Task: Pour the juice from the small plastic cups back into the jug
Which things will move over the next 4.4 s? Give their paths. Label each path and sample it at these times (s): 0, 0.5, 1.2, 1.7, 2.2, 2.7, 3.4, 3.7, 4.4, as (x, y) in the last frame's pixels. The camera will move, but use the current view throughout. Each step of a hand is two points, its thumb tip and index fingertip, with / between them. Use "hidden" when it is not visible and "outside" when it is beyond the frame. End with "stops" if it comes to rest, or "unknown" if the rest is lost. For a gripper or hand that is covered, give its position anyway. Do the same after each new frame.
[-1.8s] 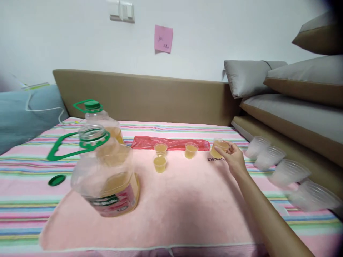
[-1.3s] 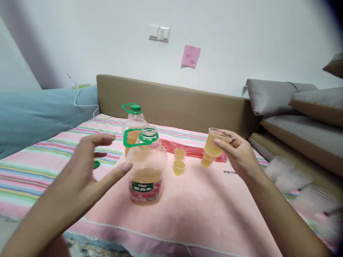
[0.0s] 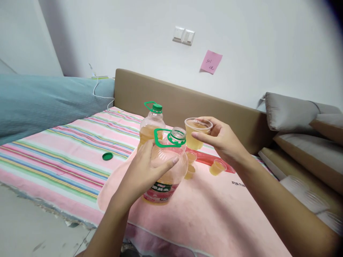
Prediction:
small clear plastic cup: (196, 133) (197, 134) (197, 134) (198, 131) (198, 129) (197, 128) (198, 127) stops
right hand: (190, 133)/(195, 122) (191, 137)/(195, 124) (190, 139)/(194, 124) (192, 139)/(194, 122) (193, 140)/(194, 122) (193, 139)/(195, 121) (192, 140)/(194, 121) (193, 140)/(194, 120) (194, 138)/(192, 119)

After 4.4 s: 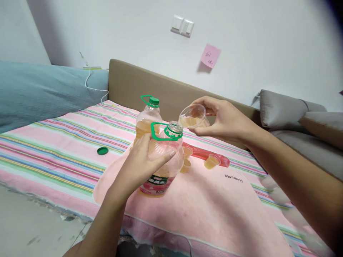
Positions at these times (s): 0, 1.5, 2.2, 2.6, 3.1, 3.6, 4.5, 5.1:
small clear plastic cup: (194, 119) (194, 115) (192, 114) (188, 111) (182, 113) (180, 114) (180, 112) (179, 115)
right hand: (191, 132)/(189, 113) (190, 129)/(184, 111) (188, 128)/(178, 110) (187, 127)/(174, 109) (186, 120)/(167, 113) (175, 115)/(165, 117) (179, 118)/(163, 116) (182, 108)/(161, 115)

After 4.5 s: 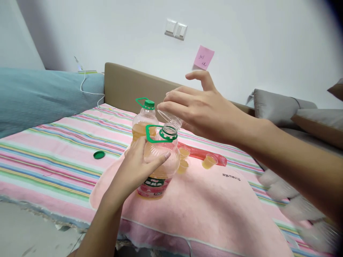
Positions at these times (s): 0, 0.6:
right hand: (172, 121)/(157, 119) (174, 111)/(154, 119)

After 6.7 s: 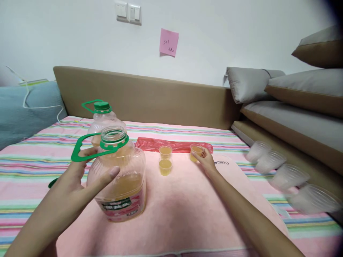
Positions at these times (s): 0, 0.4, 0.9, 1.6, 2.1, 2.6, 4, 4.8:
small clear plastic cup: (196, 153) (196, 140) (169, 131) (140, 135) (138, 137) (136, 133) (136, 128) (135, 125)
left hand: (117, 165)/(112, 145) (122, 163)/(111, 141) (120, 168)/(110, 145) (118, 171)/(112, 155) (119, 170)/(112, 152) (119, 171)/(113, 151) (121, 170)/(114, 148) (121, 170)/(114, 154)
right hand: (192, 151)/(197, 147) (192, 139)/(196, 133) (163, 131)/(166, 119) (126, 139)/(137, 122) (125, 144)/(136, 122) (122, 147)/(132, 121) (125, 143)/(131, 120) (126, 144)/(129, 119)

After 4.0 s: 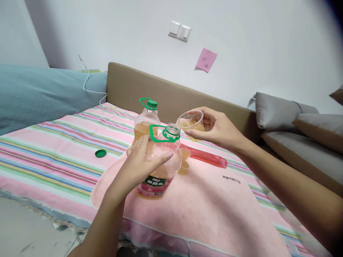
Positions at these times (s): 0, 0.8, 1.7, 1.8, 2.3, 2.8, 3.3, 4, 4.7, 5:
small clear plastic cup: (192, 125) (192, 123) (191, 121) (192, 121) (192, 119) (193, 118) (192, 117) (191, 117) (190, 114) (188, 113)

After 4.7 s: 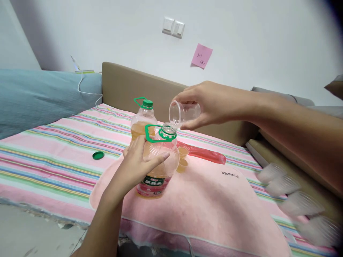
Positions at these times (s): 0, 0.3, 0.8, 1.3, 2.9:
small clear plastic cup: (184, 113) (182, 112) (178, 110) (177, 112) (174, 114)
right hand: (179, 133)/(176, 116) (180, 133)/(180, 117) (178, 130)/(176, 115) (175, 129)/(163, 112) (176, 116)/(158, 115)

